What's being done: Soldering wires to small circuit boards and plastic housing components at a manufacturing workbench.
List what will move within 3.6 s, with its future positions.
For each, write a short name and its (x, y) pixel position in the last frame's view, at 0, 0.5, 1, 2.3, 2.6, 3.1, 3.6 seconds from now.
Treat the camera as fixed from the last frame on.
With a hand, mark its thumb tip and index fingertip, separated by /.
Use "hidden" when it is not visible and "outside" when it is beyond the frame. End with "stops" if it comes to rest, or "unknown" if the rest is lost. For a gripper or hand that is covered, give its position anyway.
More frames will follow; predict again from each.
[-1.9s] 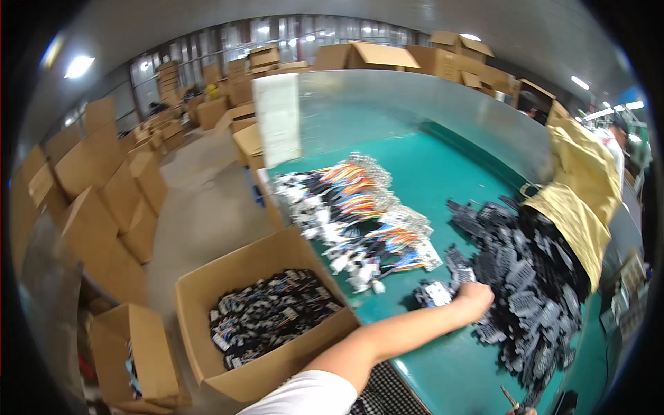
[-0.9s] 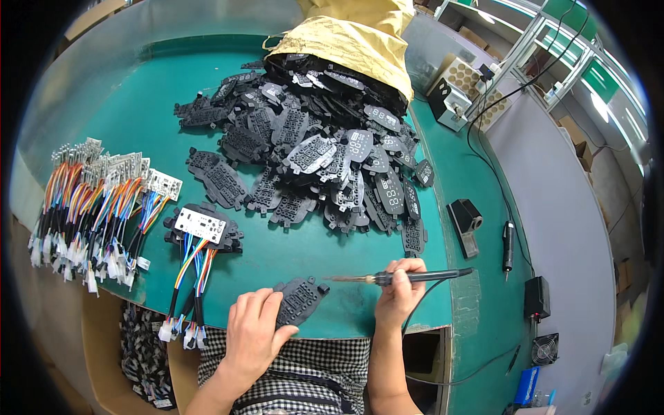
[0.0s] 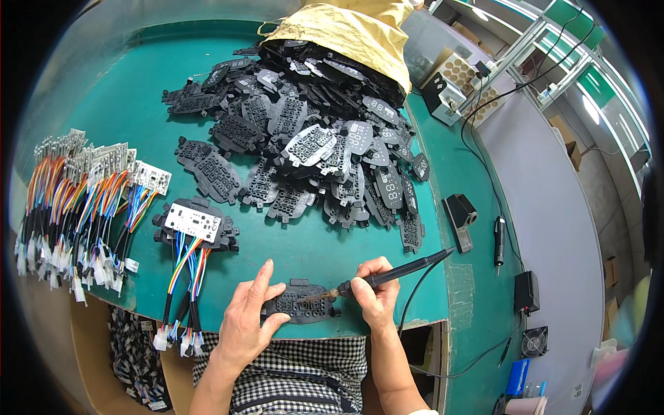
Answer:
black soldering iron: (376, 279) (375, 282) (371, 280) (403, 272) (400, 273) (405, 276) (406, 275)
white circuit board with wires: hidden hidden hidden (28, 258) (284, 305) (298, 297) (294, 299)
left hand: (287, 319)/(268, 262) (286, 320)/(267, 263) (282, 317)/(258, 263) (62, 289)/(39, 250) (287, 319)/(288, 299) (313, 314)/(308, 292) (319, 328)/(300, 305)
right hand: (351, 280)/(361, 277) (352, 283)/(360, 281) (353, 283)/(362, 281) (396, 265)/(400, 267) (396, 266)/(399, 268) stops

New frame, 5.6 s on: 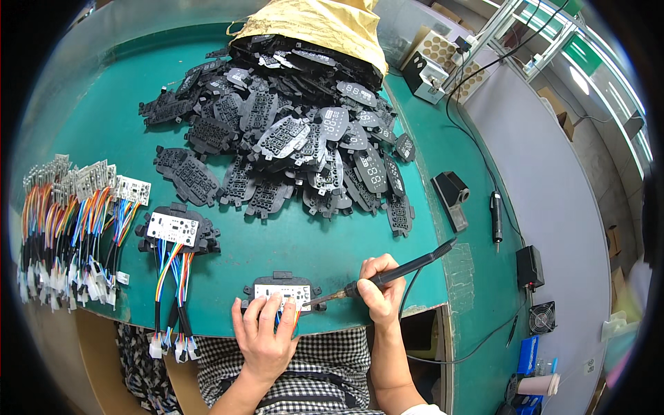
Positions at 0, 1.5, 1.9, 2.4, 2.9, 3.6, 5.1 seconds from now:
black soldering iron: hidden (381, 274) (381, 272) (368, 262) (367, 262) (368, 263) hidden

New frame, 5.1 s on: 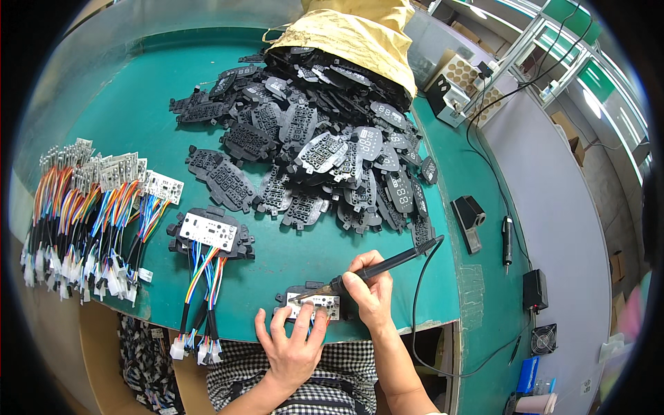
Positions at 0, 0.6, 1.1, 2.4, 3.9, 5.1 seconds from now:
black soldering iron: hidden (366, 273) (371, 275) (372, 282) (431, 275) (431, 278)
black plastic housing: (313, 302) (313, 302) (313, 301) (313, 302) (278, 284) (206, 227)
white circuit board with wires: (312, 307) (312, 306) (313, 306) (314, 306) (278, 286) (203, 229)
black plastic housing: (305, 209) (305, 209) (305, 209) (305, 209) (305, 209) (326, 314)
left hand: (317, 334)/(318, 317) (317, 334)/(319, 316) (319, 337)/(319, 316) (285, 313)/(281, 302) (230, 295)/(230, 286) (321, 323)/(324, 307)

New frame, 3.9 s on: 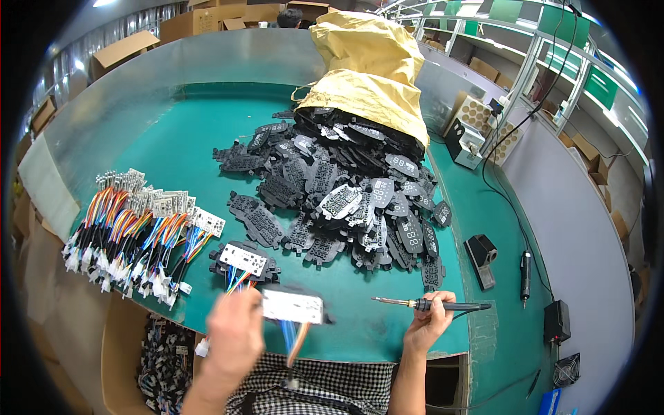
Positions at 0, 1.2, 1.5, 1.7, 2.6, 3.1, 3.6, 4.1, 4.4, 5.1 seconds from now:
black soldering iron: (432, 305) (432, 308) (410, 307) (399, 309) (392, 312) (394, 307) (424, 313) (423, 307) stops
black plastic housing: (293, 305) (238, 256) stops
white circuit board with wires: (292, 306) (235, 256) stops
black plastic housing: (326, 249) (333, 336) (327, 327) stops
white circuit board with wires: hidden hidden hidden hidden hidden hidden hidden (140, 205) (107, 248) (328, 324)
left hand: (251, 309)/(252, 300) (328, 344)/(331, 329) (314, 345)/(310, 323) (313, 348)/(306, 320) (315, 348)/(304, 313) (313, 345)/(301, 311) (215, 299)/(203, 273) (149, 215)/(139, 189) (127, 271)/(105, 229) (338, 340)/(336, 324)
right hand: (434, 297)/(438, 298) (439, 300)/(439, 300) (396, 303)/(403, 304) (378, 307)/(385, 307) (369, 313)/(377, 312) (367, 309)/(375, 310) (427, 303)/(430, 305) (424, 298)/(425, 300) stops

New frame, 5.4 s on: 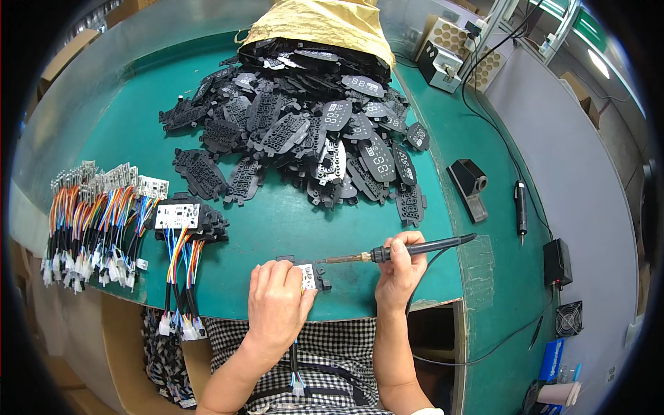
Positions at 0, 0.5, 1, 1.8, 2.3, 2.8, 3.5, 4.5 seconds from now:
black soldering iron: (396, 250) (398, 250) (396, 252) (389, 257) (390, 257) (384, 260) stops
left hand: (308, 294)/(299, 275) (326, 313)/(296, 282) (325, 325)/(294, 285) (313, 320)/(298, 288) (302, 316)/(298, 290) (303, 309)/(291, 288) (295, 308)/(294, 291) (302, 311)/(291, 290)
right hand: (395, 241)/(398, 244) (398, 240)/(401, 244) (395, 242)/(400, 244) (385, 248)/(391, 248) (386, 247)/(392, 247) (366, 261)/(376, 256) (364, 263)/(372, 259) (361, 264)/(373, 261)

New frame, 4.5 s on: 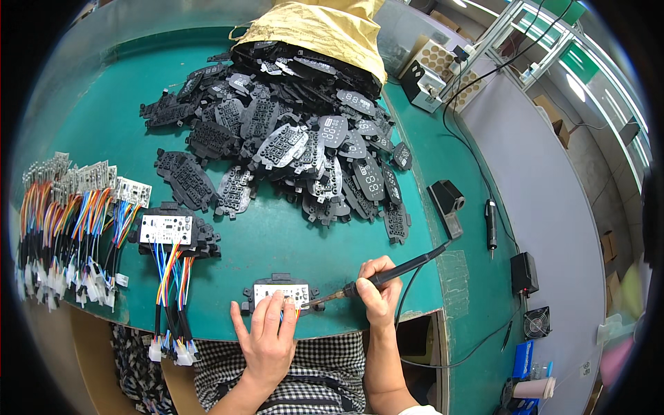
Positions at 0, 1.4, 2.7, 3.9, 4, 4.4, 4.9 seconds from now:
black soldering iron: (376, 279) (364, 263) (365, 264) (338, 263) stops
right hand: (358, 281)/(368, 277) (350, 262)/(357, 258) (347, 266)/(356, 261) unknown

